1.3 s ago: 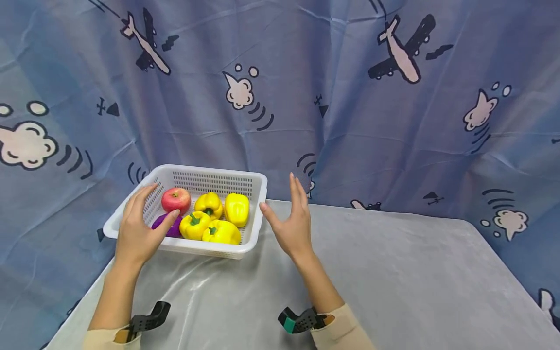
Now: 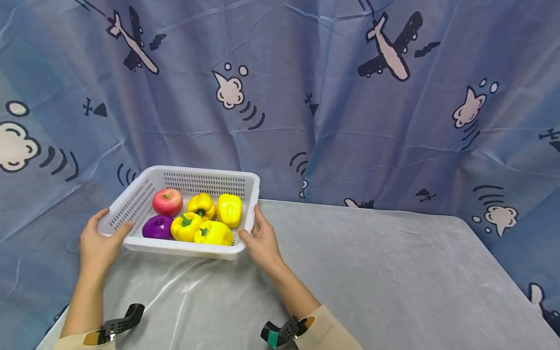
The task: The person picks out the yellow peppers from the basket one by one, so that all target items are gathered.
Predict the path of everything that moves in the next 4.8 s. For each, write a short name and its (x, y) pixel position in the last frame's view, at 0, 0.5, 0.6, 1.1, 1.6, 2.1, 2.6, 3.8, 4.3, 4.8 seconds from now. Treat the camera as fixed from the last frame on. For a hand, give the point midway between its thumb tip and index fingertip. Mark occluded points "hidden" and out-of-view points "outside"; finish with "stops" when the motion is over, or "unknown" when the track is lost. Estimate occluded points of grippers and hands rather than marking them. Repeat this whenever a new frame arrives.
white plastic basket: (183, 212) (188, 210) (191, 207) (224, 205) (258, 209) (291, 209) (302, 213) stops
yellow bell pepper: (186, 227) (186, 227) (186, 227) (186, 227) (186, 227) (186, 227) (186, 227) (186, 227) (311, 227) (313, 230)
left hand: (127, 216) (136, 217) (138, 214) (167, 210) (203, 215) (237, 216) (251, 217) (323, 220) (321, 221) (318, 220)
right hand: (258, 216) (264, 214) (269, 213) (304, 212) (341, 218) (372, 220) (380, 221) (384, 221) stops

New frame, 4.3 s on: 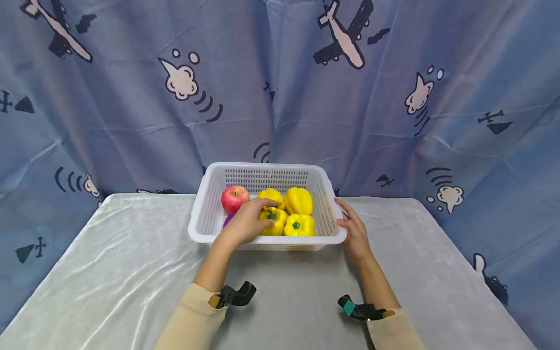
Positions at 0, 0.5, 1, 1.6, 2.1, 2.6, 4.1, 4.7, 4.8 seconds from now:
yellow bell pepper: (273, 222) (275, 224) (274, 225) (275, 225) (272, 222) (264, 215) (209, 203) (200, 190) (197, 189)
left hand: (286, 214) (283, 213) (282, 218) (282, 222) (280, 216) (271, 205) (214, 196) (199, 184) (197, 183)

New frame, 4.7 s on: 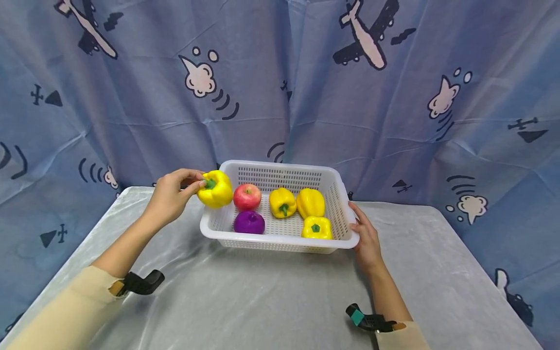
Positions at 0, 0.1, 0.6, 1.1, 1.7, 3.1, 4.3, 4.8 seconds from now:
yellow bell pepper: (215, 189) (213, 188) (199, 181) (195, 178) (190, 183) (196, 194) stops
left hand: (213, 181) (211, 180) (199, 173) (195, 170) (193, 174) (202, 185) (204, 179) (220, 171)

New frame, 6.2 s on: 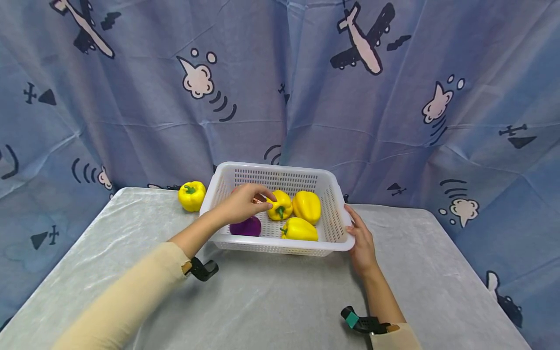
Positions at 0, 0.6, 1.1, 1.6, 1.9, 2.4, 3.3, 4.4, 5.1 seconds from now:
yellow bell pepper: (299, 230) (299, 230) (299, 230) (299, 230) (299, 230) (299, 230) (291, 226) (289, 225) (285, 216)
left hand: (283, 204) (295, 207) (294, 214) (294, 223) (292, 227) (291, 227) (298, 217) (302, 221) (295, 211)

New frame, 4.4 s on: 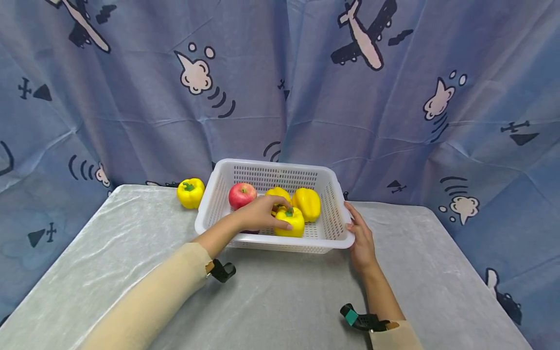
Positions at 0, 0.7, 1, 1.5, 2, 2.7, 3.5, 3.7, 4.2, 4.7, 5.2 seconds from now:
yellow bell pepper: (289, 223) (285, 214) (275, 208) (245, 191) (206, 179) (169, 174) (153, 182) (154, 186) (156, 194) stops
left hand: (302, 219) (295, 209) (285, 204) (254, 184) (213, 172) (177, 170) (162, 176) (161, 180) (163, 186) stops

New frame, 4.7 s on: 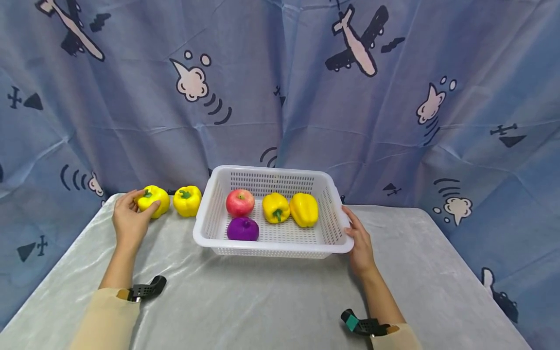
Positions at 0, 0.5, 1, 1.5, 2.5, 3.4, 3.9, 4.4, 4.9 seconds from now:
left hand: (160, 195) (158, 194) (155, 185) (169, 171) (254, 173) (298, 191) (298, 199) (295, 204) (293, 203)

